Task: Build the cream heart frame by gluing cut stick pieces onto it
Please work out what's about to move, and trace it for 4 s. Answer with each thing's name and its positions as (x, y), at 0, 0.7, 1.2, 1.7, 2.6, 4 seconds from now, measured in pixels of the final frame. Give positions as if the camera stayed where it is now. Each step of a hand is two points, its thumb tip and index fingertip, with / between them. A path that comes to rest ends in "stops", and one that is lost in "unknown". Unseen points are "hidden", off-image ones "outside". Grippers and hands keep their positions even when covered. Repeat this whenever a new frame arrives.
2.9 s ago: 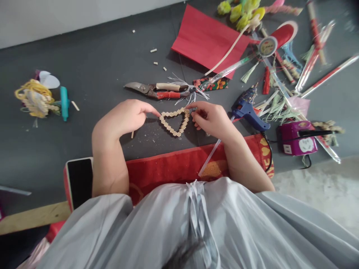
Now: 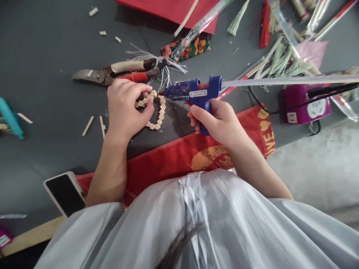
blue hot glue gun: (197, 94) (196, 95) (196, 95) (197, 94) (238, 83) (235, 83)
small cream cut stick cluster: (177, 87) (177, 87) (177, 87) (177, 87) (177, 87) (161, 97)
right hand: (186, 108)/(195, 118) (182, 105)/(194, 117) (182, 105)/(195, 118) (184, 106)/(194, 118) (240, 102)/(249, 76) (161, 102)/(165, 106)

